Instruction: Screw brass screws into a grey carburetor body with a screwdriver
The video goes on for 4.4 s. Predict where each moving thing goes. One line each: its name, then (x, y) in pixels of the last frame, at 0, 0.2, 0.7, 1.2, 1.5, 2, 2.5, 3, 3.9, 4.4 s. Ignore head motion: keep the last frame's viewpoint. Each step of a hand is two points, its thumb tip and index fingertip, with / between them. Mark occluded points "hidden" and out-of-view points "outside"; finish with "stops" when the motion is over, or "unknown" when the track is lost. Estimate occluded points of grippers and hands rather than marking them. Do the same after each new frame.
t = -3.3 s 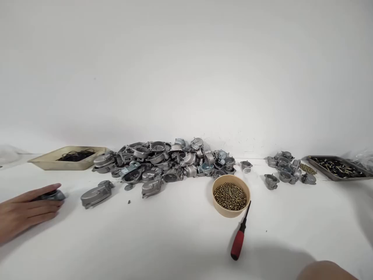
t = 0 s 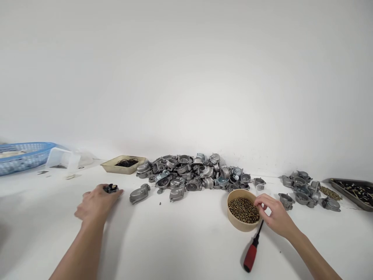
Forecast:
grey carburetor body: (110, 189) (110, 189) (161, 175) (217, 218) (218, 221) (222, 232) (219, 232) (219, 227) stops
left hand: (128, 185)/(108, 185) (127, 186)/(107, 186) (173, 174)/(166, 166) (220, 230)/(224, 203) (220, 231)/(226, 207) (223, 245)/(230, 221) (220, 247)/(232, 220) (219, 245)/(228, 211) (209, 225)/(214, 218) (210, 224)/(213, 219)
right hand: (260, 204)/(255, 208) (260, 204)/(255, 208) (258, 203)/(252, 204) (259, 203)/(253, 203) (259, 203)/(253, 203) (258, 203)/(252, 203) (258, 203)/(252, 203) (258, 203)/(251, 203) (253, 210)/(247, 208) (238, 233)/(228, 227)

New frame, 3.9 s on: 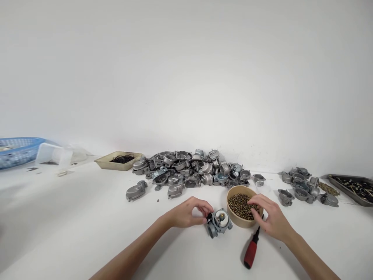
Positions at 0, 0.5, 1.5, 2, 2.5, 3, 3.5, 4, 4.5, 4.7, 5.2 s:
grey carburetor body: (219, 223) (219, 223) (218, 224) (220, 228) (222, 234) (219, 229) (219, 232) stops
grey carburetor bowl cover: (175, 190) (175, 190) (202, 191) (216, 208) (217, 211) (219, 221) (219, 220) (219, 224) stops
small brass screw: hidden hidden hidden hidden hidden hidden hidden hidden (233, 210) (228, 219) (228, 220)
left hand: (209, 223)/(214, 215) (209, 223)/(213, 217) (204, 199)/(204, 189) (217, 216)/(219, 204) (222, 218)/(221, 206) (225, 239)/(222, 212) (217, 241)/(218, 216) (216, 242)/(227, 216) (229, 244)/(228, 212) (227, 243)/(228, 211) (226, 252)/(228, 213)
right hand: (254, 208)/(247, 205) (239, 231)/(229, 225) (246, 218)/(236, 215) (235, 231)/(223, 224) (235, 237)/(223, 234) (247, 219)/(238, 221) (242, 205)/(234, 206) (241, 204)/(234, 208) (236, 207)/(233, 210) (230, 217)/(228, 221) (231, 219)/(230, 224)

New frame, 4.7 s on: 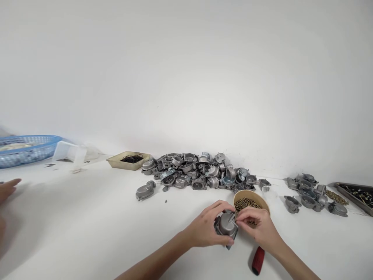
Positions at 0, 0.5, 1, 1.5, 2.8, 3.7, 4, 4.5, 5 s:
red-handled screwdriver: (259, 258) (259, 258) (259, 258) (259, 258) (259, 258) (260, 263) (260, 263) (257, 179) (243, 183)
left hand: (235, 245)/(236, 213) (234, 254)/(236, 216) (235, 254)/(236, 216) (228, 258)/(233, 214) (228, 237)/(229, 211) (230, 236)/(230, 214) (230, 235)/(236, 212) (233, 243)/(237, 215) (233, 241)/(236, 215)
right hand: (238, 220)/(236, 224) (239, 222)/(238, 227) (241, 219)/(237, 224) (242, 205)/(235, 212) (237, 228)/(239, 233) (268, 260)/(256, 275) (266, 261)/(260, 272) (255, 181)/(253, 164) (242, 184)/(239, 170)

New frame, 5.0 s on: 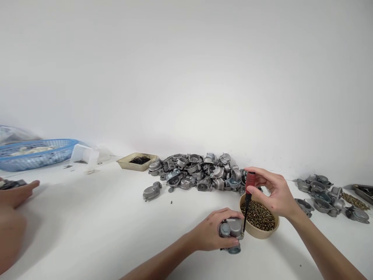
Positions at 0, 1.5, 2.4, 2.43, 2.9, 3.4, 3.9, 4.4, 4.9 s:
red-handled screwdriver: (249, 187) (252, 197) (251, 199) (250, 199) (251, 196) (254, 199) (253, 197) (251, 200) (250, 201)
right hand: (249, 187)/(245, 171) (255, 200)/(241, 185) (244, 206)/(242, 186) (245, 205)/(241, 187) (252, 202)/(240, 187) (252, 203)/(246, 189) (249, 202)/(241, 186) (254, 201)/(241, 189) (252, 205)/(241, 191)

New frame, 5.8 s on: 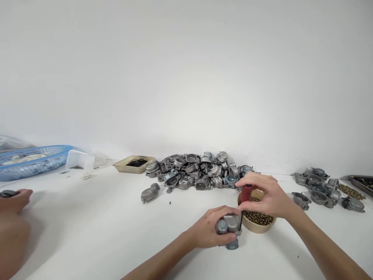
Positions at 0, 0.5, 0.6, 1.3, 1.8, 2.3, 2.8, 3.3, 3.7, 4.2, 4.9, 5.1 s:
grey carburetor body: (230, 237) (230, 238) (230, 238) (232, 242) (237, 240) (229, 237) stops
red-handled screwdriver: (246, 195) (244, 196) (243, 196) (244, 194) (243, 188) (247, 193) (241, 196) (240, 196) (242, 197) (243, 197) (239, 199) (240, 199)
left hand: (236, 238)/(239, 217) (237, 239)/(239, 219) (237, 238)/(238, 219) (229, 248)/(238, 224) (228, 236)/(236, 224) (229, 238)/(224, 226) (230, 237)/(224, 224) (230, 237)/(226, 222) stops
right hand: (238, 205)/(235, 187) (239, 208)/(233, 187) (241, 206)/(231, 188) (238, 204)/(230, 185) (237, 194)/(232, 179) (239, 198)/(236, 179) (235, 206)/(230, 185) (238, 200)/(229, 181) (239, 204)/(230, 185) (238, 202)/(231, 183) (241, 202)/(227, 185) (236, 207)/(229, 188)

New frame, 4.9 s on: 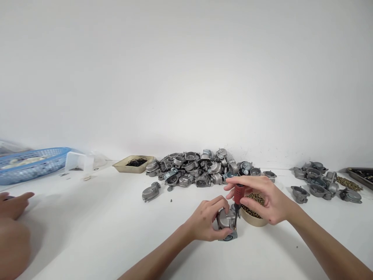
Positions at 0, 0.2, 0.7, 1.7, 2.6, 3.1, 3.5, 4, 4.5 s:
red-handled screwdriver: (238, 195) (239, 195) (239, 196) (242, 202) (234, 203) (237, 189) (238, 188) (235, 201) (239, 193)
right hand: (240, 198)/(226, 181) (236, 203)/(227, 184) (238, 200)/(229, 185) (245, 203)/(228, 197) (237, 204)/(225, 192) (236, 190)/(229, 179) (234, 191)/(231, 182) (237, 202)/(224, 196) (231, 198)/(233, 186)

